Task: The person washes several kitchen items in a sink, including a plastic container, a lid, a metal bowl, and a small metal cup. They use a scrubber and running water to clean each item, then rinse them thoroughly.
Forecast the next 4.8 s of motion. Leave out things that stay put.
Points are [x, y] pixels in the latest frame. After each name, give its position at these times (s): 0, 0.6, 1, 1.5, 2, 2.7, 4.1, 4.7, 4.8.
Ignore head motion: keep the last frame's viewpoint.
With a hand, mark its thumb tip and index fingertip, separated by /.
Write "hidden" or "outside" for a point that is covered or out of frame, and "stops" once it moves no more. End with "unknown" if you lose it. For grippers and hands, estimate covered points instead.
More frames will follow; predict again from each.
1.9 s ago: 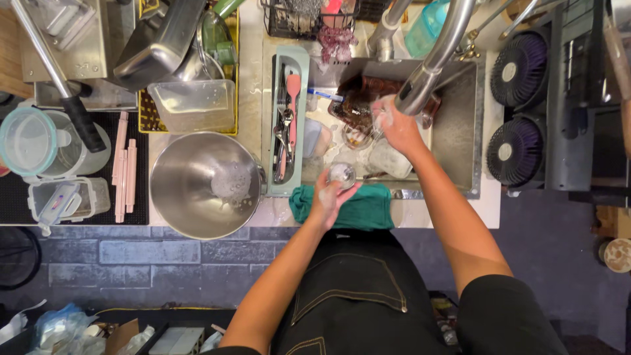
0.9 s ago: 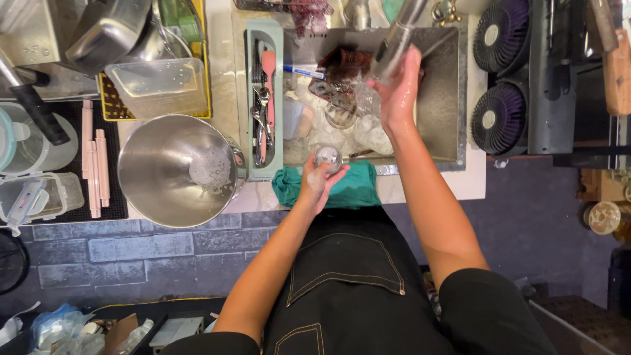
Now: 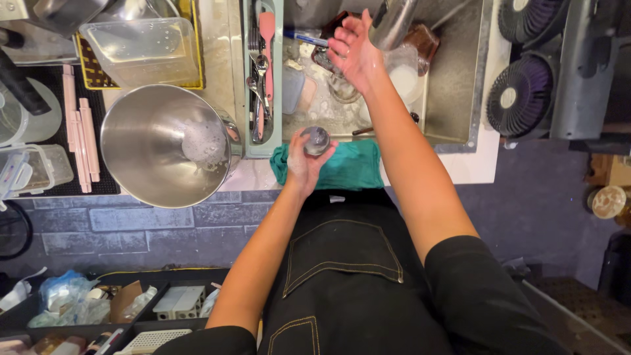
small metal cup: [315, 140] [342, 110] hidden hidden hidden hidden hidden hidden hidden
left hand: [307, 135]/[311, 128] [345, 100]/[341, 94] [376, 77]/[374, 62] [363, 69]/[357, 52] [358, 79]/[352, 59] [369, 78]/[365, 61] [395, 25]/[388, 22] [406, 24]/[383, 6] [400, 24]/[377, 11]
right hand: [368, 9]/[342, 19] [392, 58]/[363, 55] [352, 65]/[353, 60] [358, 63]/[349, 61] [370, 61]/[359, 68] [360, 46]/[348, 53] [398, 7]/[373, 15] [400, 17]/[373, 21] [397, 17]/[371, 23]

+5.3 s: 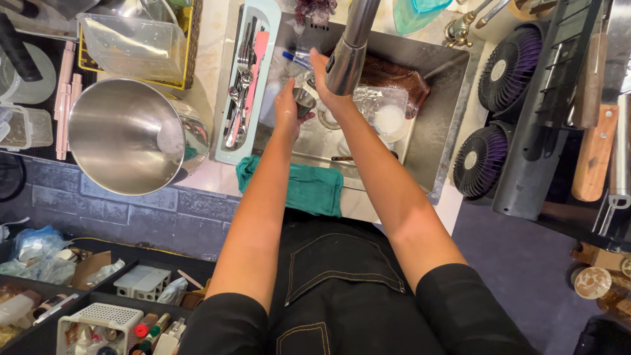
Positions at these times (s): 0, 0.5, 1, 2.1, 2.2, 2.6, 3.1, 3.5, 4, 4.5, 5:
small metal cup: [303, 101] hidden hidden [340, 112] [338, 113] [338, 113] [340, 117] [338, 117] [344, 104] [311, 96] [335, 109]
left hand: [293, 82]/[303, 87] [339, 94]/[341, 79] [348, 83]/[351, 68] [351, 83]/[340, 92] [349, 83]/[339, 91] [345, 80]/[351, 60] [351, 70]/[357, 48] [349, 82]/[354, 57] [357, 107]/[354, 93] [305, 73]/[311, 83] [321, 86]/[348, 103]
right hand: [312, 52]/[310, 62] [367, 110]/[355, 107] [374, 129]/[363, 126] [351, 96]/[347, 89] [349, 97]/[347, 91] [346, 109]/[342, 111] [348, 112]/[346, 112] [347, 112]/[345, 111] [358, 99]/[333, 104] [326, 96]/[316, 113] [370, 119]/[357, 122]

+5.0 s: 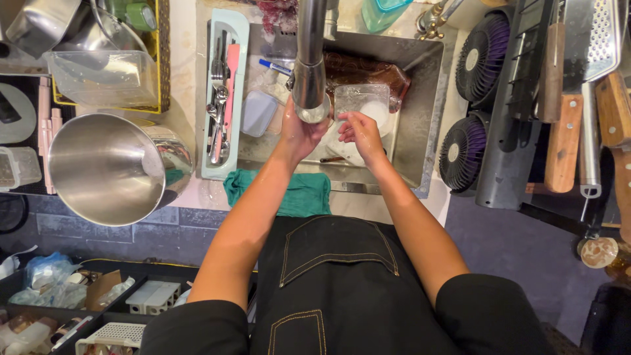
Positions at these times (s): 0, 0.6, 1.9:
left hand: [295, 88]/[324, 101] [319, 94]/[319, 101] [298, 84]/[296, 84]
right hand: [350, 114]/[339, 119] [346, 121]/[336, 122] [296, 101]/[300, 102]

